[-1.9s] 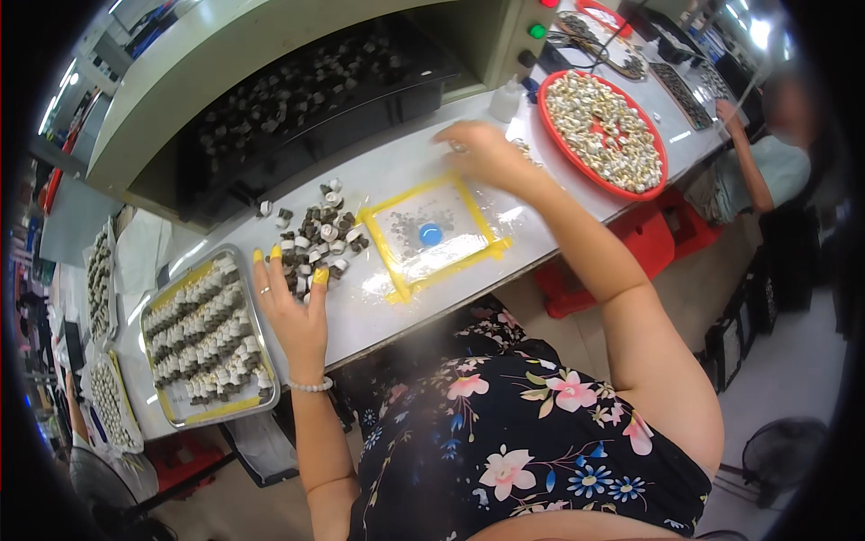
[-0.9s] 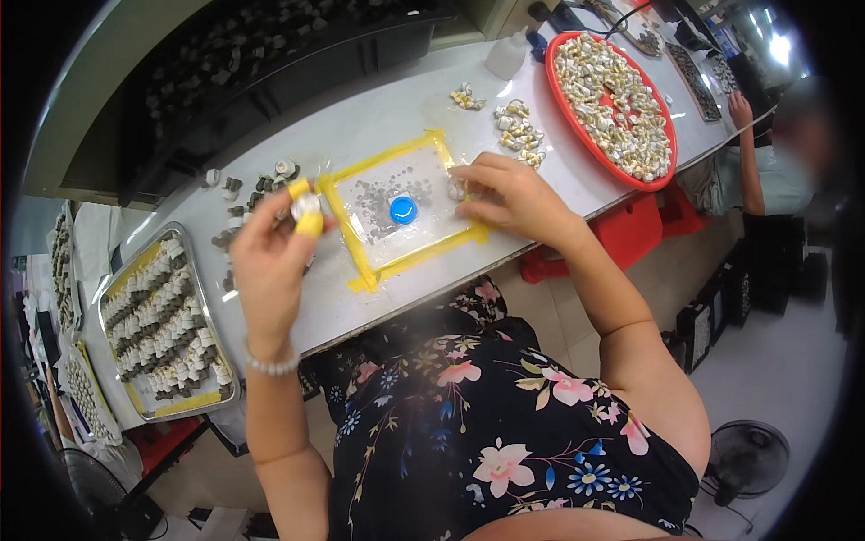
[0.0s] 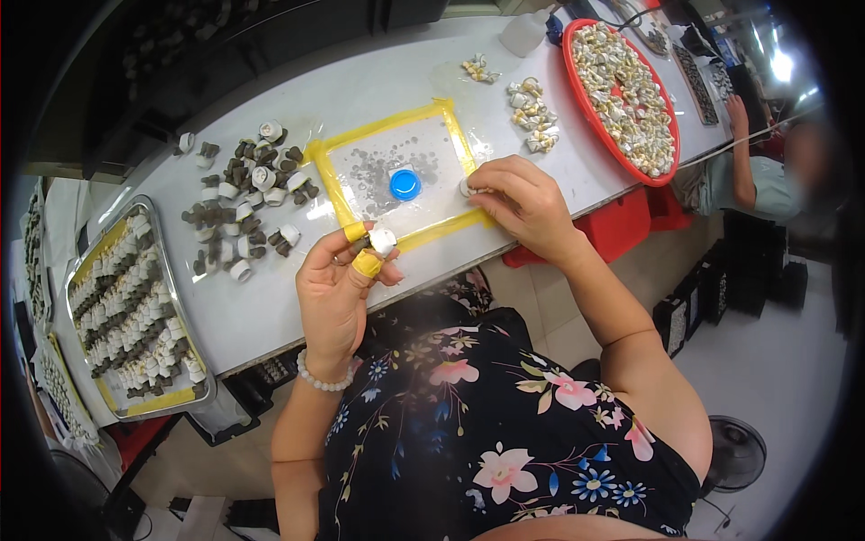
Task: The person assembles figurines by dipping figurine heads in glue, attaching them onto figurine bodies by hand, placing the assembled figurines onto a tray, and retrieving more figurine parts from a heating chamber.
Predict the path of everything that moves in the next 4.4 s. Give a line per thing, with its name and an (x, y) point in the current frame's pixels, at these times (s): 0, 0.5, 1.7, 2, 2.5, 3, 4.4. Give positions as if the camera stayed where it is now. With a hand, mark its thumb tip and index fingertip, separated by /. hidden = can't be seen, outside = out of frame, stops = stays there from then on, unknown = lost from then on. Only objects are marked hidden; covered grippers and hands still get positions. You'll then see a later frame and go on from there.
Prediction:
white and brown figurine body: (381, 242) (378, 240) (382, 239) (383, 239) (389, 262) (302, 287) (300, 290)
white and gold figurine head: (468, 189) (431, 183) (411, 199) (400, 225) (405, 251) (302, 267) (295, 268)
white and brown figurine body: (284, 239) (284, 239) (284, 239) (284, 239) (284, 239) (284, 239) (391, 246)
left hand: (368, 258)/(365, 224) (367, 256)/(362, 221) (377, 255)/(370, 227) (378, 256)/(373, 231) (381, 277)/(373, 258) (305, 294)/(274, 278) (398, 265)/(383, 229)
right hand: (478, 198)/(472, 180) (449, 191)/(435, 169) (428, 213)/(413, 184) (423, 238)/(402, 210) (433, 223)/(416, 201) (492, 85)/(492, 71) (431, 186)/(413, 179)

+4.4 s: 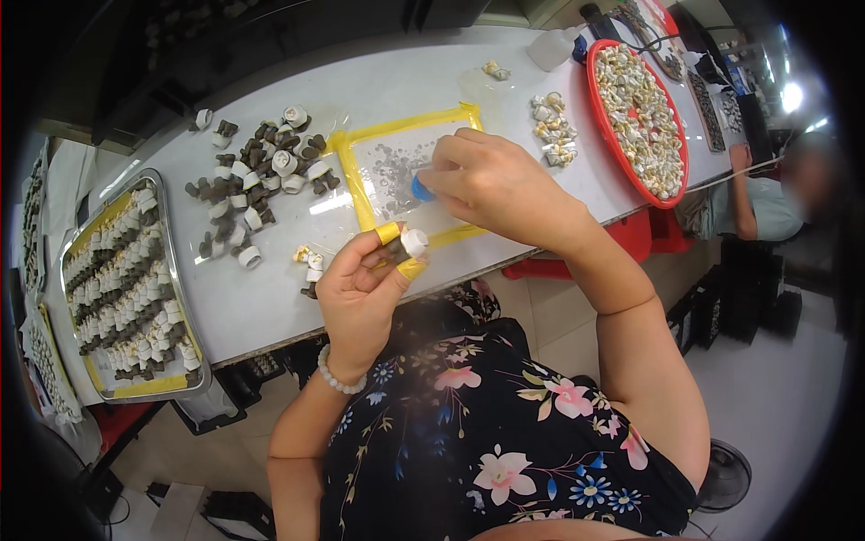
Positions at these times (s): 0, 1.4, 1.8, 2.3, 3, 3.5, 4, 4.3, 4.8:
white and brown figurine body: (409, 245) (420, 250) (403, 245) (282, 290) (297, 289) stops
white and gold figurine head: hidden (437, 241) (419, 237) (281, 270) (301, 265) stops
white and brown figurine body: (249, 257) (249, 257) (249, 257) (249, 257) (251, 255) (309, 276) (428, 247) (422, 234) (421, 240)
white and gold figurine head: hidden (500, 71) (500, 71) (501, 64) (485, 175) (437, 185) (435, 180) (442, 198) (437, 233)
left hand: (412, 265)/(400, 228) (409, 268)/(398, 236) (395, 270)/(385, 238) (289, 305)/(274, 295) (250, 274)/(240, 248) (305, 293)/(300, 248) (413, 258)/(403, 226) (407, 248)/(395, 216) (403, 253)/(395, 230)
right hand: (451, 190)/(435, 181) (449, 247)/(426, 224) (436, 250)/(417, 224) (504, 71)/(504, 52) (491, 185)/(493, 165) (450, 196)/(436, 175) (447, 191)/(433, 172) (452, 212)/(441, 187) (451, 246)/(434, 221)

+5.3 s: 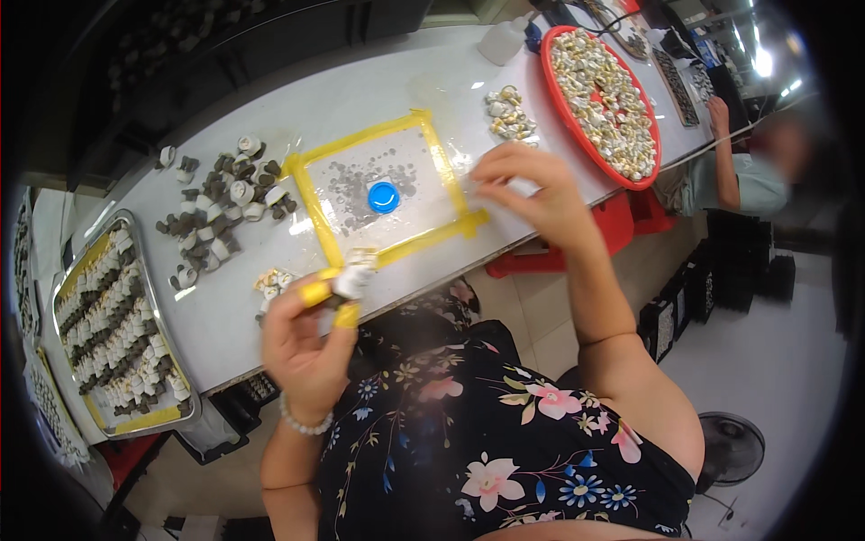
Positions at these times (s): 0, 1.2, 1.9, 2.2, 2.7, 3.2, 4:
white and brown figurine body: (346, 287) (244, 319) stops
white and gold figurine head: (361, 262) (244, 292) stops
white and brown figurine body: (184, 276) (187, 304) (352, 260) (367, 253) (366, 262) (208, 321) (239, 316)
white and gold figurine head: hidden (413, 196) (397, 194) (399, 219) (382, 250) (211, 298) (240, 292)
left hand: (343, 309)/(322, 285) (202, 312)/(180, 292) (352, 280)/(339, 244) (364, 274)/(356, 242) (362, 284)/(351, 254) (221, 336)/(201, 326) (290, 341)/(243, 314)
right hand: (482, 202)/(475, 183) (431, 197)/(411, 180) (413, 201)/(391, 184) (413, 227)/(389, 202) (403, 256)/(372, 232) (548, 158)/(550, 142) (516, 163)/(516, 144)

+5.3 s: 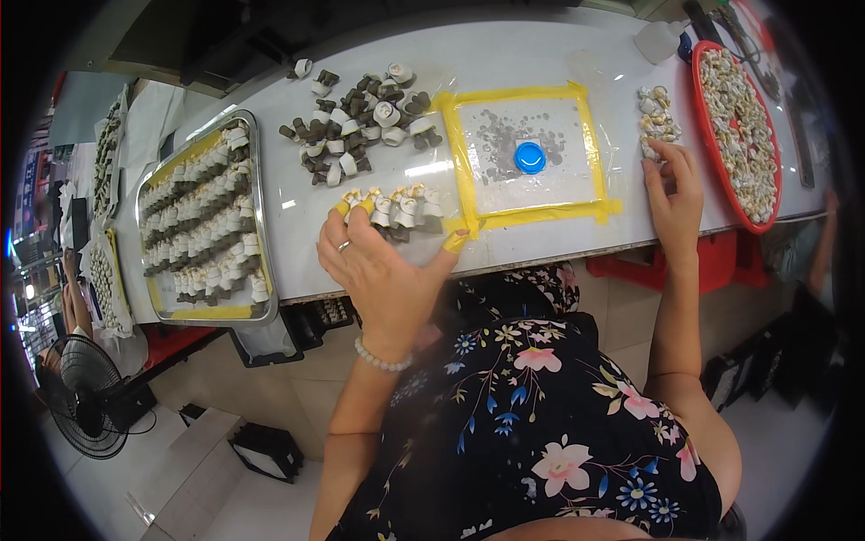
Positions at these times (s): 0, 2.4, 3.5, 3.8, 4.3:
white and gold figurine head: (650, 149) (619, 162) (571, 176) (580, 169) (557, 163)
left hand: (446, 240)/(362, 205) (262, 257)/(243, 233) (467, 208)/(480, 180) (478, 219)/(481, 182) (478, 226)/(480, 192)
right hand: (649, 164)/(652, 143) (620, 175)/(625, 157) (574, 192)/(568, 150) (581, 184)/(582, 156) (568, 176)/(558, 148)

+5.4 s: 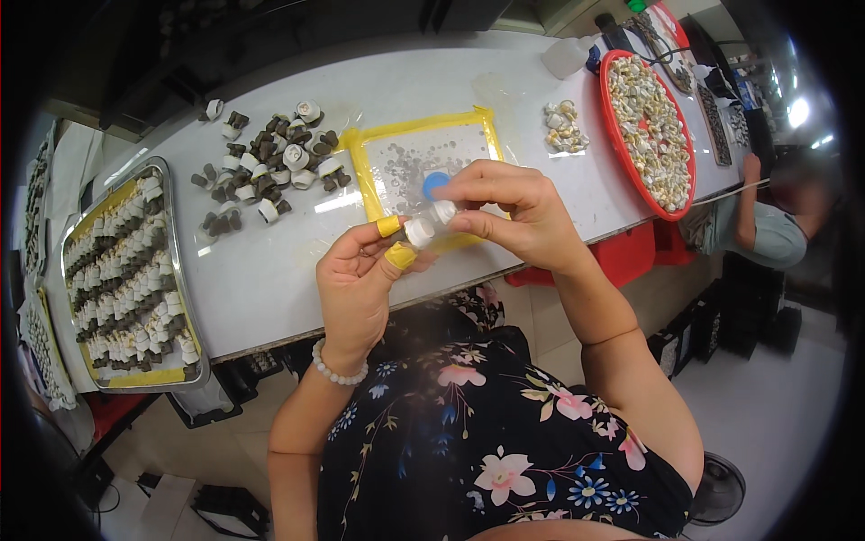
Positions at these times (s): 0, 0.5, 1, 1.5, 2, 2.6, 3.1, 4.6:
white and brown figurine body: (416, 233) (416, 241) (292, 265) stops
white and gold figurine head: (442, 212) (438, 234) (298, 245) (308, 246) stops
white and brown figurine body: hidden hidden hidden (264, 219) (251, 226) (376, 261) (410, 236) (222, 264)
white and gold figurine head: hidden hidden (555, 139) (483, 187) (494, 191) (445, 187) (449, 189) (229, 247)
left hand: (403, 249)/(399, 219) (406, 256)/(405, 237) (295, 284)/(279, 268) (273, 228)/(267, 204) (253, 248)/(251, 201) (366, 282)/(359, 232) (401, 257)/(389, 219) (234, 280)/(220, 262)
right hand: (455, 226)/(437, 194) (448, 246)/(429, 217) (562, 150)/(567, 139) (489, 205)/(473, 171) (491, 207)/(490, 176) (454, 197)/(444, 177) (459, 202)/(446, 178) (585, 146)/(596, 136)

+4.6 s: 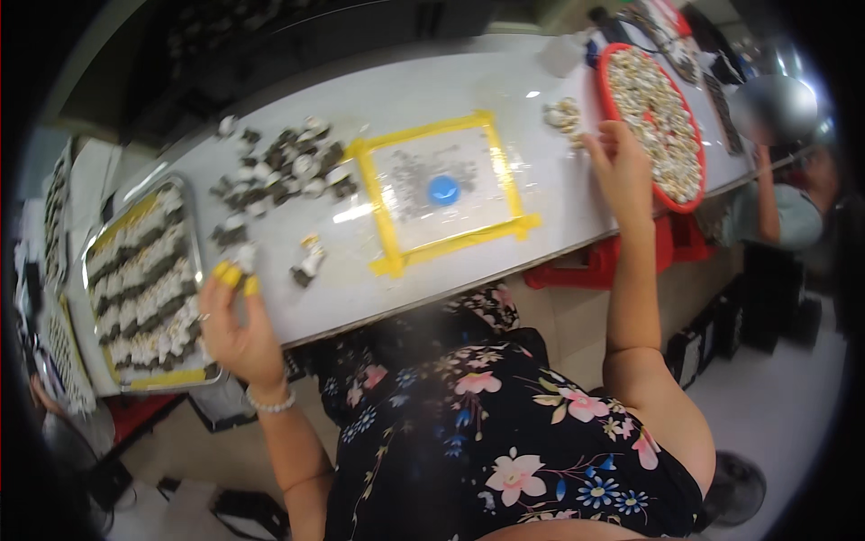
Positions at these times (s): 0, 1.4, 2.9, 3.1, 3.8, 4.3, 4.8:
white and brown figurine body: (241, 269) (305, 279) stops
white and gold figurine head: (247, 253) (306, 256) stops
white and brown figurine body: (230, 231) (238, 229) (423, 243) (424, 245) (234, 277) (295, 270) (289, 273)
white and gold figurine head: (578, 141) (508, 188) (449, 222) (440, 235) (238, 255) (293, 248) (286, 250)
white and gold figurine head: hidden hidden hidden hidden (570, 120) (545, 154) (523, 162)
left hand: (254, 285)/(239, 267) (246, 249)/(226, 231) (411, 259)/(404, 233) (414, 262)/(407, 236) (248, 292)/(227, 276) (292, 292)/(277, 275) (241, 244)/(224, 226)
right hand: (588, 142)/(598, 131) (523, 197)/(517, 177) (459, 230)/(444, 205) (454, 246)/(438, 219) (572, 131)/(576, 115) (560, 167)/(544, 141) (547, 172)/(531, 155)

